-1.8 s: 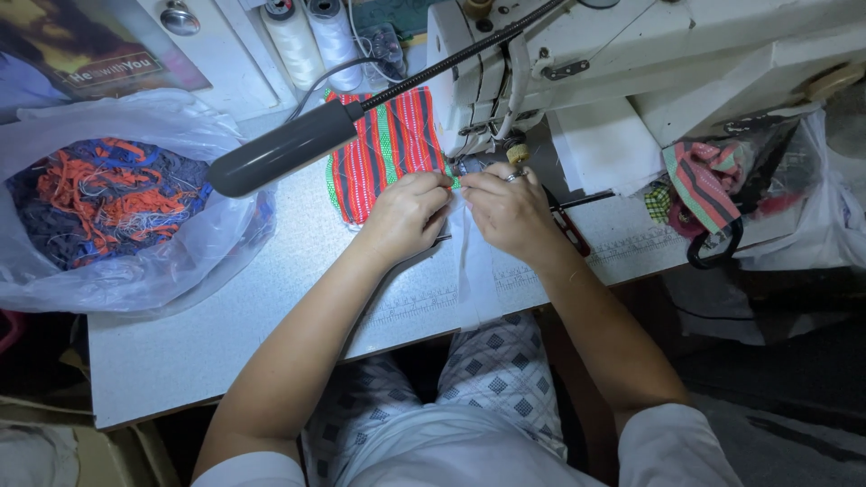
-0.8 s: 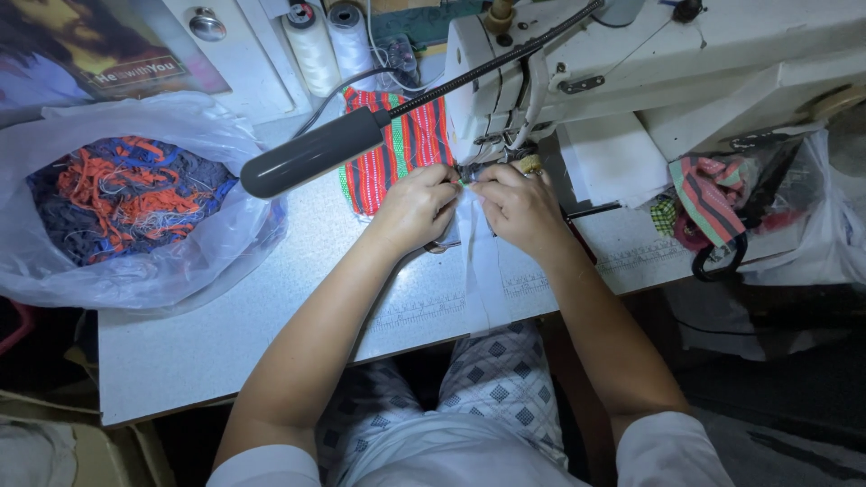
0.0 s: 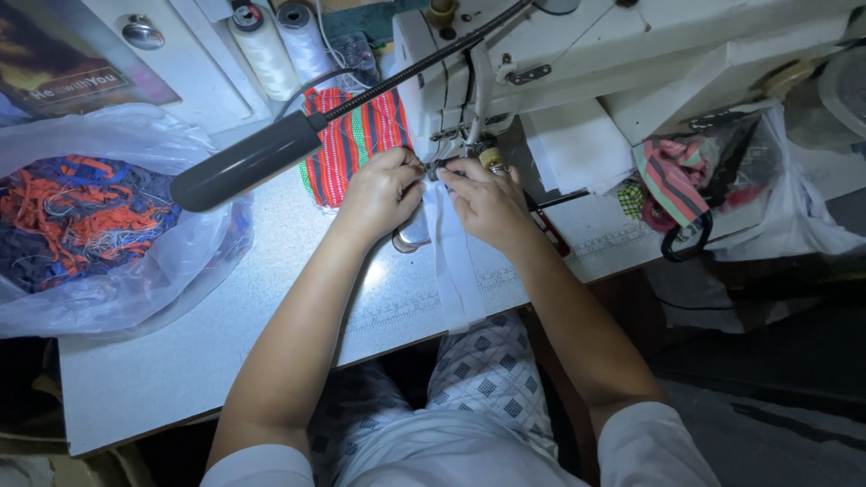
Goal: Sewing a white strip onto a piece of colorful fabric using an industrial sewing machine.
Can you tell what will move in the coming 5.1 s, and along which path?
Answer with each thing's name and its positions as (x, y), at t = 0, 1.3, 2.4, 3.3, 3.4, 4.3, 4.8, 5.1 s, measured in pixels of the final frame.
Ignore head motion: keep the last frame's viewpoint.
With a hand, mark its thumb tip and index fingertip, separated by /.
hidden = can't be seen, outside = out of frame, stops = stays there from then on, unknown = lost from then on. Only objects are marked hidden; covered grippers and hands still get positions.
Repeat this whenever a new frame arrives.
white fabric strip: (452, 254) (453, 245) (448, 258) (448, 257) (447, 255) (449, 247) (442, 232) (438, 221)
left hand: (420, 187)/(420, 179) (423, 209)/(407, 196) (422, 219)/(428, 202) (436, 245)/(437, 205) (436, 246)/(437, 204) (437, 233)/(431, 194) (433, 214)/(422, 171) (428, 198)/(413, 155)
right hand: (462, 196)/(442, 179) (464, 256)/(466, 233) (473, 285)/(458, 267) (466, 299)/(454, 276) (462, 298)/(453, 278) (461, 284)/(458, 263) (458, 267)/(450, 244) (452, 253)/(443, 226)

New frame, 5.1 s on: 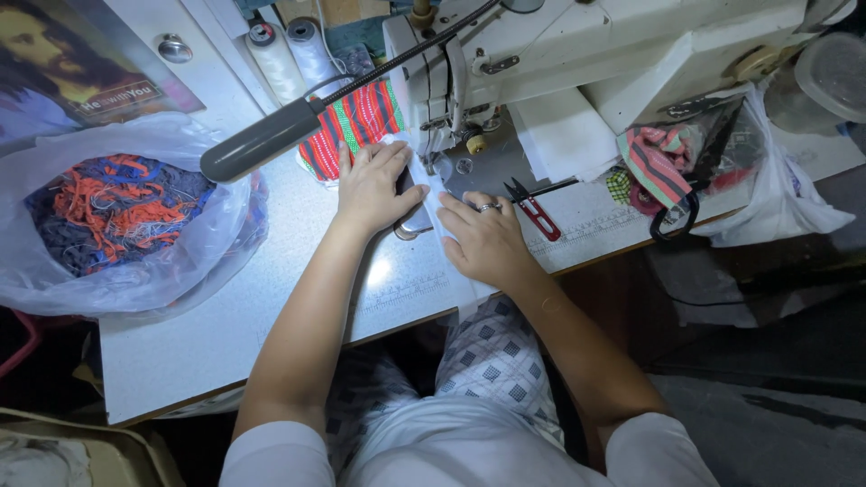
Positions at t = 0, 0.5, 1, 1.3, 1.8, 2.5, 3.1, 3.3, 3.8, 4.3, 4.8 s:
red and green striped fabric: (349, 129) (347, 122) (346, 121) (345, 126) (347, 137) (345, 146) (343, 154) (350, 154) (353, 156) (353, 154) (349, 147)
white fabric strip: (434, 210) (428, 198) (433, 206) (450, 245) (449, 239) (426, 243) (420, 260) (425, 261) (421, 266) (422, 263) (414, 272)
red thread snips: (534, 211) (534, 211) (534, 211) (534, 211) (534, 211) (534, 211) (525, 194) (510, 196) (424, 181) (443, 189) (529, 198)
left hand: (424, 189)/(411, 151) (417, 172)/(398, 134) (419, 172)/(404, 140) (437, 186)/(410, 141) (441, 199)/(411, 154) (427, 241)/(404, 185) (402, 252)/(402, 212) (401, 243)/(404, 218) (395, 238)/(399, 223) (392, 237)/(398, 228) (397, 222)/(387, 220)
right hand: (447, 238)/(438, 214) (447, 220)/(434, 197) (443, 215)/(434, 199) (450, 211)/(438, 206) outside unknown

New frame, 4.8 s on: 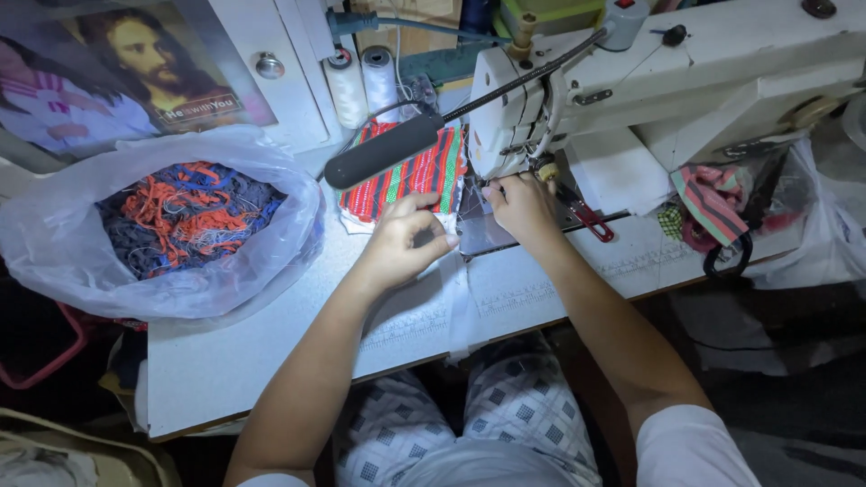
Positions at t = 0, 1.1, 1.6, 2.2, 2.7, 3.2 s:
white fabric strip: (459, 295) (464, 293) (464, 293) (465, 327) (450, 304) (428, 310)
large black scissors: (751, 216) (751, 216) (756, 218) (772, 219) (784, 229) (819, 270)
pink striped cloth: (712, 200) (712, 200) (712, 200) (732, 212) (735, 222) (735, 222)
left hand: (454, 244)/(441, 242) (456, 399)/(459, 399) (453, 369)/(463, 356) (433, 353)/(489, 341) (441, 290)/(453, 293) (426, 319)/(430, 315)
right hand: (488, 193)/(495, 192) (660, 225)/(663, 207) (717, 238)/(743, 241) (757, 254)/(771, 231) (772, 258)/(792, 242) (826, 340)/(830, 298)

